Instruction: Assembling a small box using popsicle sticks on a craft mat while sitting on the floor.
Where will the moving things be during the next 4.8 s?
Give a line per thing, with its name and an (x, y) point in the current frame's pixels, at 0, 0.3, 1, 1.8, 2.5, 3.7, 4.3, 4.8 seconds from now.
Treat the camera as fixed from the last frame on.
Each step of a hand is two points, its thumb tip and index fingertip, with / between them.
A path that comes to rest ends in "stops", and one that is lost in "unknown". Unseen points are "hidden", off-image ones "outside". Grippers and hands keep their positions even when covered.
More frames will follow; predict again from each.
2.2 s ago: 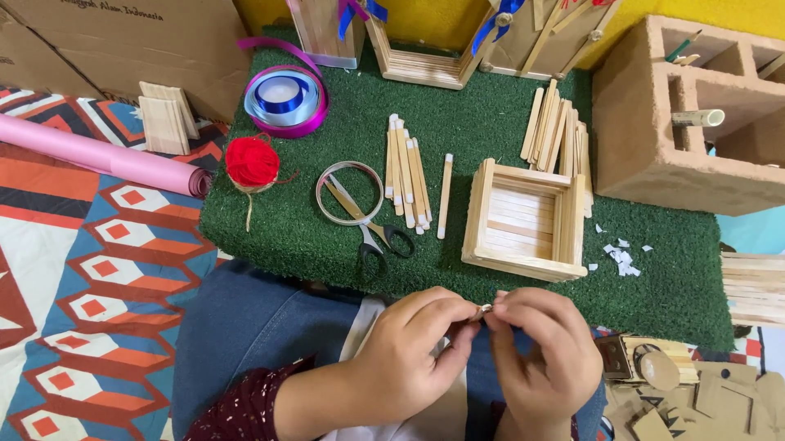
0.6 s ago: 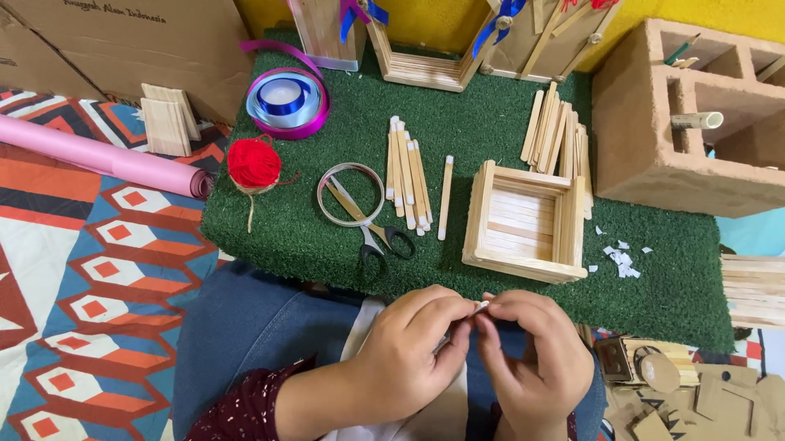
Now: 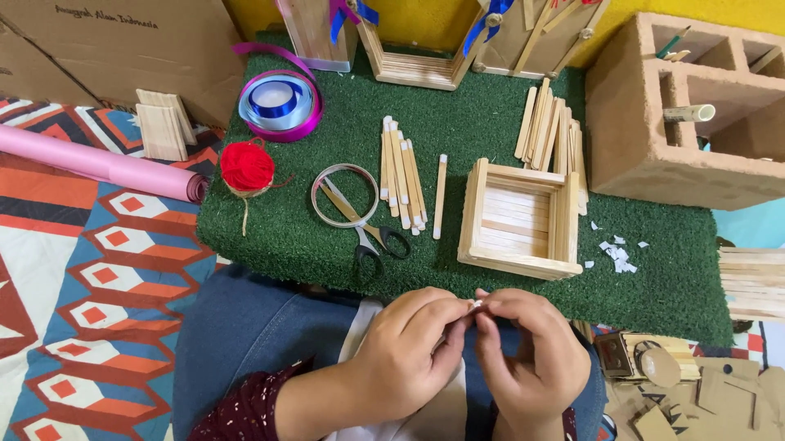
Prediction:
popsicle stick with taped ends: (475, 306) (477, 310) (483, 316) (484, 316) (449, 290) (414, 285) (415, 303) (421, 309)
left hand: (463, 327)/(468, 306) (465, 335)/(476, 306) (464, 344)/(479, 310) (473, 340)/(480, 308) (445, 273)/(441, 258) (462, 298)/(466, 294) (462, 304)/(465, 294) (459, 309)/(462, 298)
right hand: (478, 321)/(494, 309) (478, 316)/(491, 307) (480, 317)/(493, 311) (476, 315)/(496, 310) (621, 265)/(626, 262) (474, 316)/(486, 299) (472, 309)/(479, 298) (471, 309)/(476, 295)

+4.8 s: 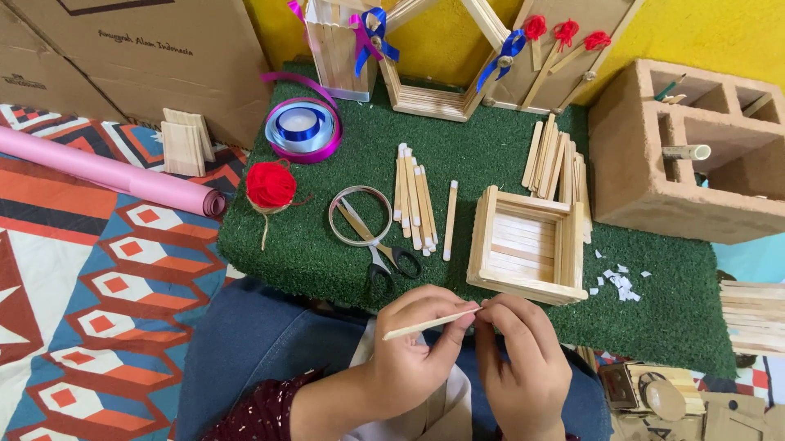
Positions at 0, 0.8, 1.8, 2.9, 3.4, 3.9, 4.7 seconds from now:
popsicle stick with taped ends: (432, 323) (433, 320) (431, 320) (419, 311) (414, 309) (416, 310) (413, 316)

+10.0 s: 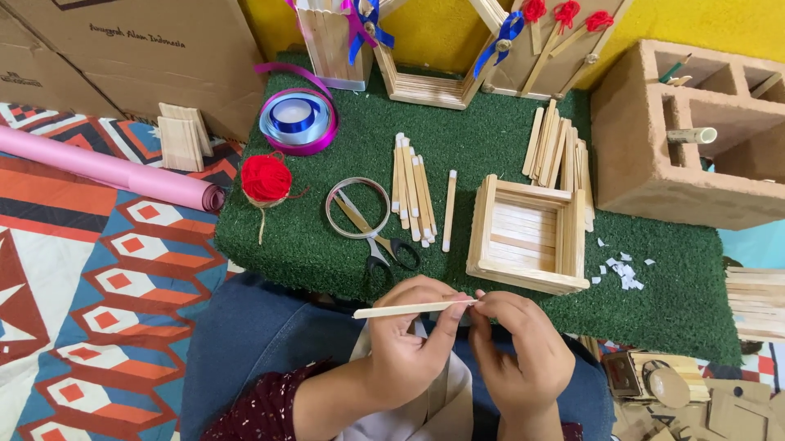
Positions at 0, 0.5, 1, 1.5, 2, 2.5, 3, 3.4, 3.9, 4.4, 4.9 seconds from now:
popsicle stick with taped ends: (415, 309) (431, 336) (417, 300) (426, 315) (412, 267) (424, 272) (466, 280) (503, 289) (536, 281) (531, 272) (526, 272)
left hand: (463, 308)/(465, 303) (471, 318)/(467, 314) (464, 308)/(463, 310) (467, 311)/(468, 308) (451, 286)/(454, 280) (461, 296)/(466, 289) (468, 290)/(483, 273) (463, 283)/(488, 261) (473, 283)/(490, 248) (472, 266)/(485, 255) (474, 267)/(485, 254)
right hand: (475, 319)/(481, 307) (468, 307)/(480, 303) (471, 313)/(483, 305) (467, 307)/(480, 295) (570, 301)/(575, 288) (494, 306)/(495, 298) (648, 288)/(644, 275) (564, 353)/(585, 312) (593, 296)/(603, 285) (588, 287)/(594, 278) (580, 291)/(587, 278)

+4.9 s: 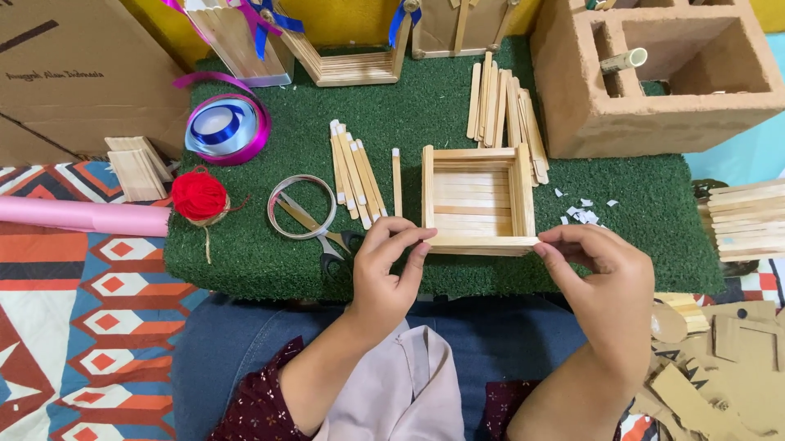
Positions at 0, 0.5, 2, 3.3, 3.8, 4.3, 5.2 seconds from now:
popsicle stick with taped ends: (482, 241) (480, 243) (468, 215) (460, 211) (460, 216) (470, 239) (470, 253)
square popsicle stick box: (478, 201) (480, 198) (465, 196) (458, 200) (456, 199) (464, 204) (458, 211)
left hand: (427, 247)/(434, 231) (427, 244)/(432, 232) (418, 234)/(411, 203) (408, 235)/(410, 201) (408, 244)/(408, 205) (424, 255)/(429, 229) (341, 210)/(336, 203)
right hand: (542, 250)/(548, 236) (539, 255)/(542, 244) (488, 251)/(524, 199) (494, 242)/(527, 194) (505, 246)/(519, 208) (502, 266)/(518, 214) (560, 238)/(571, 220)

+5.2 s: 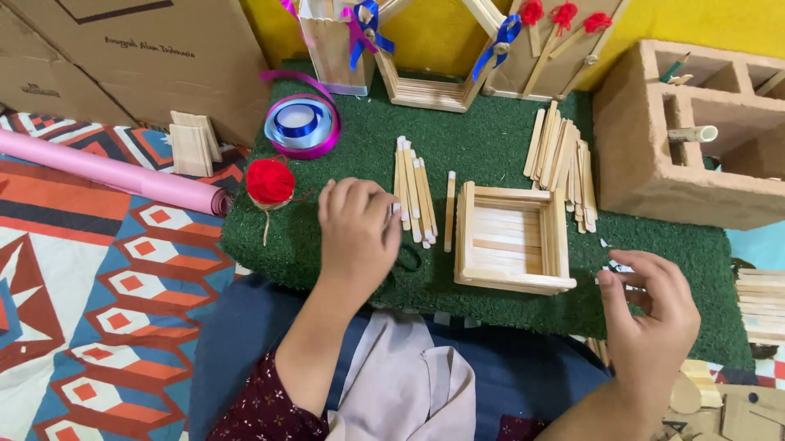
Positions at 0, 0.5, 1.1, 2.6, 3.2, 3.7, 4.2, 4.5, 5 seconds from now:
popsicle stick with taped ends: hidden hidden hidden (486, 309) (488, 320) (488, 322) (496, 321) stops
left hand: (396, 214)/(394, 206) (402, 213)/(387, 199) (384, 224)/(386, 216) (474, 317)/(483, 308) (480, 328)/(482, 315) (478, 324)/(488, 315) (488, 335)/(494, 316) stops
right hand: (601, 275)/(614, 260) (619, 259)/(619, 260) (615, 267)/(614, 268) (490, 324)/(497, 312) (485, 339)/(492, 326) (494, 337)/(497, 328) (499, 338)/(504, 323) stops

